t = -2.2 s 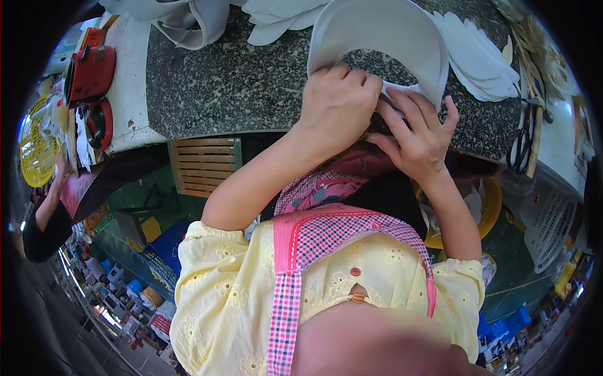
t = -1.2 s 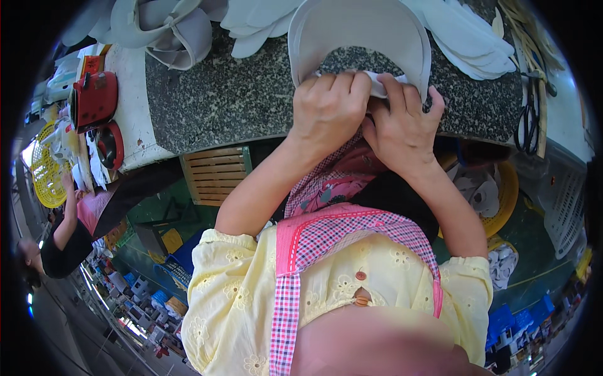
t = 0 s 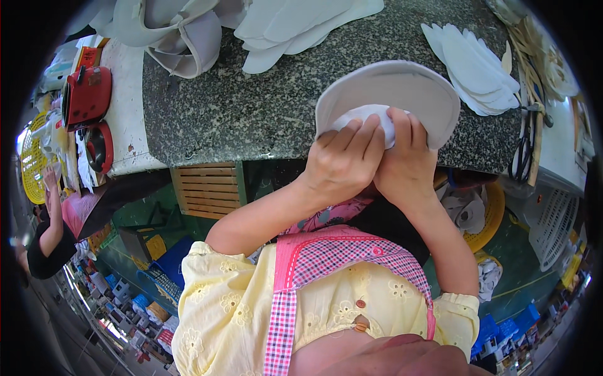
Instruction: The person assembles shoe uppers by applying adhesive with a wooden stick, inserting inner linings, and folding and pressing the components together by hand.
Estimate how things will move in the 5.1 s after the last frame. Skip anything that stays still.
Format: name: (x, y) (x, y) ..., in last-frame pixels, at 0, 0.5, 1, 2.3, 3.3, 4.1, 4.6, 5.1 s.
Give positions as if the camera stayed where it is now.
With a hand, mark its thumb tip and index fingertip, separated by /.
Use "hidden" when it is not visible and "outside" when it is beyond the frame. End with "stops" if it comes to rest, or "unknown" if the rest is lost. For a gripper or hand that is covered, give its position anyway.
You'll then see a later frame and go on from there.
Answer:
white shoe upper with a rhinestone bow: (388, 97) (382, 88) (386, 107) (374, 98) (384, 102) (358, 127) (358, 129) (387, 90)
left hand: (365, 145)/(379, 128) (362, 131)/(374, 118) (362, 141)/(369, 127) (354, 142)/(363, 128) (369, 145)/(376, 134) (338, 154)/(350, 136) (330, 161)/(343, 142) (364, 158)/(377, 134)
right hand: (371, 149)/(377, 130) (376, 156)/(383, 144) (392, 164)/(393, 142) (399, 156)/(387, 130) (399, 149)/(397, 124) (391, 163)/(378, 139) (391, 162)/(374, 144) (401, 150)/(400, 115)

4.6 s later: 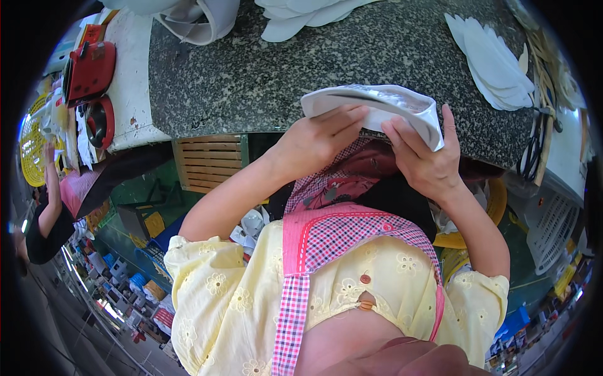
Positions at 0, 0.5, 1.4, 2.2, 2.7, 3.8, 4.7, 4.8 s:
white shoe upper with a rhinestone bow: (375, 108) (407, 73) (397, 113) (469, 83) (460, 109) (445, 116) (496, 115) (478, 126)
left hand: (344, 138)/(359, 120) (380, 138)/(395, 115) (373, 142)/(382, 132) (420, 159)/(424, 131) (440, 141)/(426, 122) (440, 114)/(433, 114) (387, 129)/(398, 119) (392, 124)/(396, 111)
right hand: (405, 145)/(391, 125) (416, 134)/(419, 99) (413, 160)/(400, 146) (459, 150)/(463, 100) (464, 132)/(470, 97) (471, 131)/(465, 85) (436, 136)/(449, 124) (442, 119)/(454, 100)

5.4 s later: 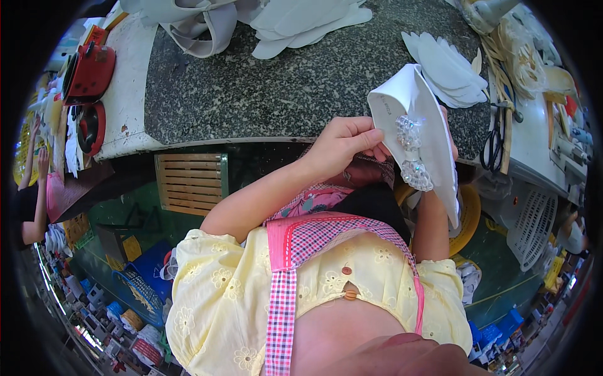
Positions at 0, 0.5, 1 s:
white shoe upper with a rhinestone bow: (416, 136) (492, 214) hidden
left hand: (383, 134)/(390, 141) (382, 160)/(389, 157) (371, 142)/(378, 139)
right hand: (396, 153)/(403, 136) (468, 234)/(482, 226) (499, 207)/(505, 201)

